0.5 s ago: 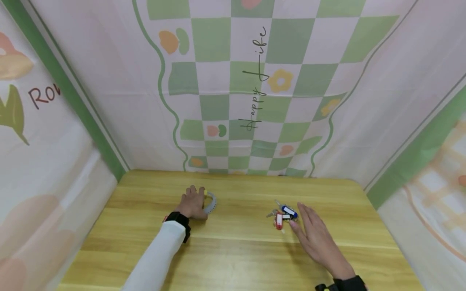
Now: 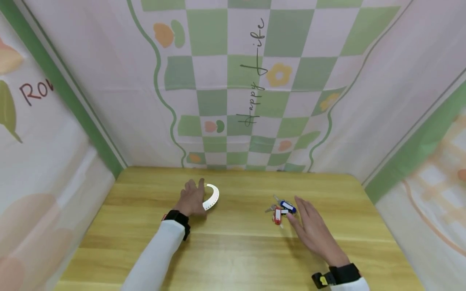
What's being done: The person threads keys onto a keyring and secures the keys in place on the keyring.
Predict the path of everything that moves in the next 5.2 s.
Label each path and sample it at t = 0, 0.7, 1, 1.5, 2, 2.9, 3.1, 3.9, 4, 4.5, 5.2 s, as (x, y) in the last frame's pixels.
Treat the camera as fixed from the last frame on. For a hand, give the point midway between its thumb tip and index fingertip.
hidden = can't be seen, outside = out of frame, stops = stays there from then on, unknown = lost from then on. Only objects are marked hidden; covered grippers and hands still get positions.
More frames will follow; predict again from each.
perforated metal keyring with yellow handle: (209, 196) (214, 194) (213, 194) (214, 195) (214, 194) (215, 194) (216, 194) (220, 193) (220, 193) (222, 193) (224, 193)
key with black tag: (284, 212) (284, 212) (284, 212) (284, 212) (284, 212) (283, 211) (282, 210) (278, 207) (277, 207) (271, 206) (266, 200)
left hand: (214, 197) (222, 194) (223, 194) (223, 194) (225, 193) (225, 192) (226, 192) (230, 192) (231, 192) (233, 191) (235, 191)
right hand: (302, 205) (302, 207) (305, 207) (299, 212) (300, 214) (302, 204) (299, 203) (291, 198) (290, 198) (281, 195) (278, 191)

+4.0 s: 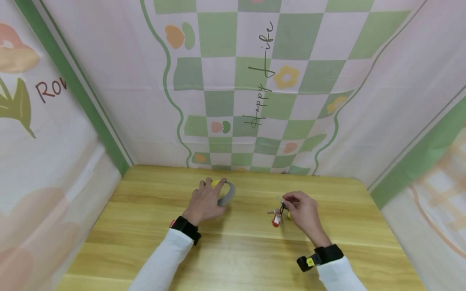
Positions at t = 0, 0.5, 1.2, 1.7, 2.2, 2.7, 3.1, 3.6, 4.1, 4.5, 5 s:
perforated metal keyring with yellow handle: (225, 193) (227, 193) (229, 193) (230, 193) (230, 192) (231, 192) (232, 192) (233, 193) (237, 195) (240, 196) (241, 197)
key with black tag: (282, 209) (276, 208) (271, 201) (270, 201) (268, 201) (265, 203) (265, 203) (263, 205) (259, 205) (255, 205) (251, 205)
left hand: (235, 192) (238, 192) (239, 192) (240, 192) (240, 192) (241, 192) (242, 192) (244, 193) (247, 195) (250, 197) (250, 198)
right hand: (294, 200) (286, 197) (283, 193) (281, 191) (281, 191) (278, 193) (278, 194) (275, 195) (271, 195) (268, 194) (265, 193)

